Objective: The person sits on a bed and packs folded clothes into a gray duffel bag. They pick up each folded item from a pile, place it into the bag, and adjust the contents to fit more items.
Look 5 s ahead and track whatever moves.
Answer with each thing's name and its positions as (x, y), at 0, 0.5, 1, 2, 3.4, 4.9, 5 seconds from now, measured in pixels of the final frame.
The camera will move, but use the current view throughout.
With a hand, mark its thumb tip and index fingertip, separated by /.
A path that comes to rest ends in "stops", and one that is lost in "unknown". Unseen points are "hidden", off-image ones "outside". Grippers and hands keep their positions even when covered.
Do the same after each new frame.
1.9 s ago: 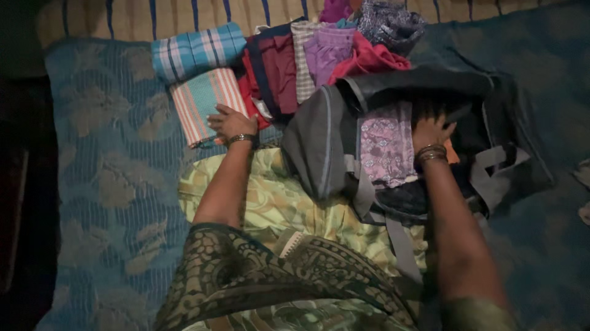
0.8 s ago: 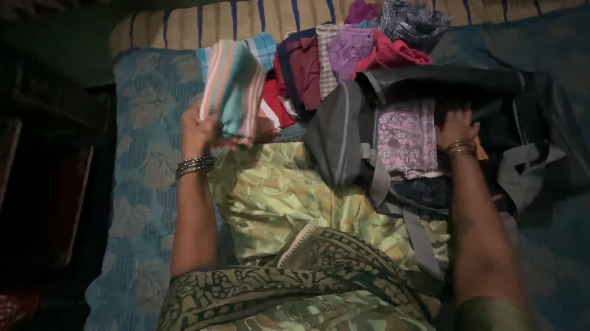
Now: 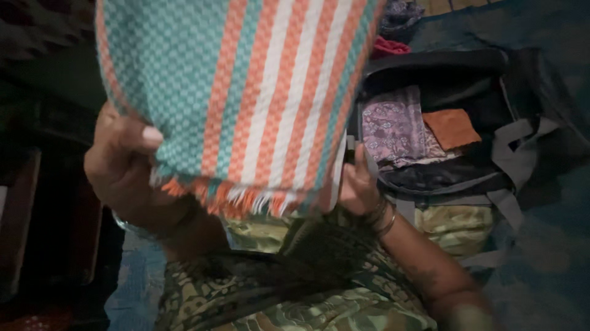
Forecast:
teal and orange striped towel: (240, 97) (307, 125) (360, 132) (428, 163) (442, 109) (451, 114) (449, 113)
gray duffel bag: (456, 127) (456, 127) (456, 127) (456, 127) (434, 142) stops
left hand: (154, 136)/(161, 150) (213, 161)/(225, 134) (351, 199)/(350, 143) (392, 159)/(385, 144) (401, 64)/(390, 55) (410, 70)/(405, 68) (411, 75)/(405, 75)
right hand: (363, 147)/(314, 148) (402, 141)/(373, 130) (387, 145)/(365, 134) (450, 172)/(432, 157) (439, 136)/(457, 127) (408, 110)/(425, 91) (409, 102)/(424, 84)

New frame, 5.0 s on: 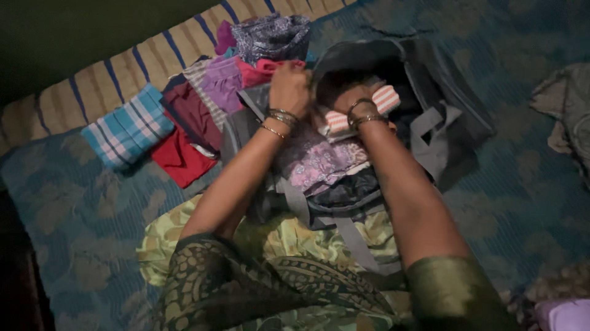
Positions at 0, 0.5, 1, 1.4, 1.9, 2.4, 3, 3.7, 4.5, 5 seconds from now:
teal and orange striped towel: (361, 109) (364, 89) (354, 100) (351, 96) (348, 81) (354, 87) (347, 92) stops
gray duffel bag: (358, 131) (357, 117) (357, 130) (352, 122) (353, 106) (357, 120) (357, 124) (349, 126) (351, 131) (357, 132)
left hand: (315, 82)/(310, 82) (313, 95)/(313, 88) (297, 91)/(288, 68) (295, 90)/(293, 73) (300, 89)/(302, 75) (292, 84)/(282, 63) (345, 213)/(345, 191) (338, 210)/(342, 186) (280, 157)/(261, 127) (262, 134)/(255, 119)
right hand: (326, 102)/(335, 80) (320, 77)/(328, 55) (328, 125)/(340, 99) (347, 120)/(352, 102) (334, 71)/(334, 47) (333, 101)/(331, 75) (397, 101)/(397, 76) (446, 93)/(465, 72) (299, 195)/(285, 168) (301, 182)/(288, 168)

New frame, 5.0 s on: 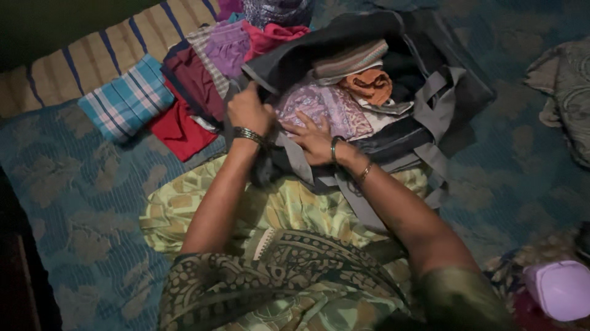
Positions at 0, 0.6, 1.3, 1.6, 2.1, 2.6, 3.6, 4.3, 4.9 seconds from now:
folded red cloth: (182, 131) (182, 131) (182, 131) (182, 131) (182, 131) (184, 123) (222, 152) (315, 159) (317, 166)
gray duffel bag: (358, 101) (351, 99) (348, 97) (352, 97) (346, 96) (339, 102) (346, 101) (359, 96) (359, 96)
left hand: (262, 103)/(255, 88) (247, 92)/(241, 75) (289, 121)/(285, 98) (267, 112)/(269, 91) (213, 109)/(210, 95) (202, 137)/(166, 140) (206, 185)/(214, 152) (320, 221)/(310, 148) (306, 177)/(304, 147)
right hand: (300, 155)/(286, 141) (286, 148)/(268, 133) (289, 159)/(285, 138) (315, 160)/(302, 155) (290, 188)/(286, 184) (291, 192)/(280, 191) (295, 188)/(285, 189) (321, 171)/(317, 156) (337, 163)/(334, 141)

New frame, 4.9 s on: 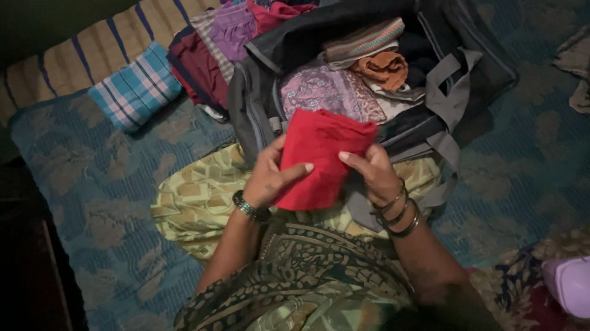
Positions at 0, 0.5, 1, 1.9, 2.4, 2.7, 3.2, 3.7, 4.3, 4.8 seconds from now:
folded red cloth: (323, 158) (348, 144) (537, 49) (387, 100) (384, 99) (379, 100) (384, 103) (384, 103) (387, 95) (377, 95)
gray duffel bag: (369, 83) (369, 83) (358, 86) (361, 83) (359, 83) (355, 85) (371, 83) (371, 82) (367, 83) (370, 78)
left hand: (311, 168)/(310, 138) (350, 197)/(354, 145) (375, 150)/(379, 141) (375, 167)/(386, 154) (372, 168)/(382, 156) (370, 167)/(379, 157) (366, 170)/(380, 143) (362, 182)/(376, 150) (364, 182)/(376, 155) (361, 179)/(376, 156)
right hand: (344, 155)/(342, 131) (362, 151)/(360, 135) (561, 93)/(580, 77) (394, 127)/(383, 120) (368, 132)/(377, 95) (368, 130)/(377, 91) (414, 85)/(445, 61) (410, 85)/(414, 62) (359, 105)/(359, 85) (353, 63)/(362, 35)

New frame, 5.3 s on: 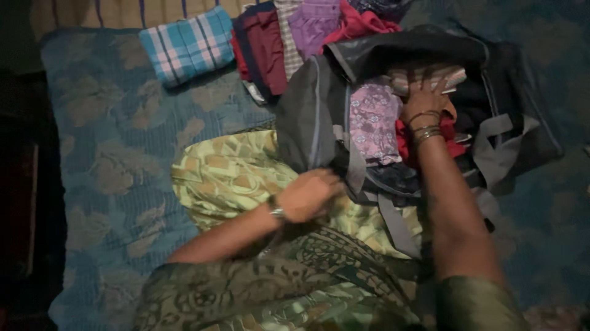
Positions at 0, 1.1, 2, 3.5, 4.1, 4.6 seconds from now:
teal and orange striped towel: (427, 79) (444, 84) stops
blue plaid folded cloth: (187, 47) (187, 47) (195, 38) (368, 168) (384, 188) (462, 189)
left hand: (323, 209)/(336, 194) (283, 156)/(296, 136) (201, 53)/(195, 29) (316, 183)/(331, 153) (343, 202)/(339, 159) (386, 189)/(382, 151)
right hand: (403, 103)/(411, 76) (411, 102)/(419, 73) (417, 100)/(422, 73) (399, 189)/(375, 156) (455, 203)/(392, 180) (469, 205)/(463, 201)

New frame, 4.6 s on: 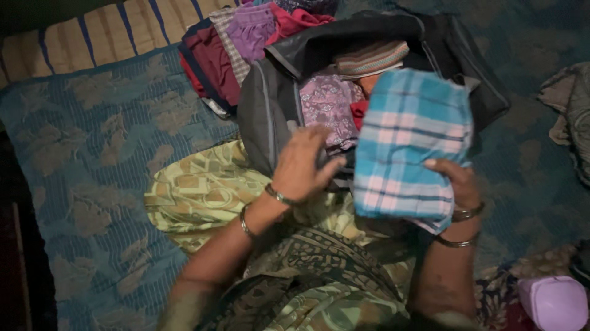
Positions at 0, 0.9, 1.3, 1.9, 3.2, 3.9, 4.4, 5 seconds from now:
blue plaid folded cloth: (413, 147) (353, 77) (354, 74) (358, 84) (364, 77) (353, 77) (354, 75) (363, 69)
left hand: (339, 161)/(328, 126) (302, 55)/(299, 27) (313, 59)/(284, 30) (312, 74)/(307, 67) (319, 49)/(317, 41) (314, 51)/(313, 41) (315, 58)/(310, 50) (322, 67)/(322, 55)
right hand: (427, 162)/(421, 160) (361, 102)/(351, 82) (348, 113)/(348, 69) (337, 122)/(321, 93) (323, 70)/(332, 54) (326, 57)/(330, 46) (356, 109)/(350, 73) (339, 61)/(336, 36)

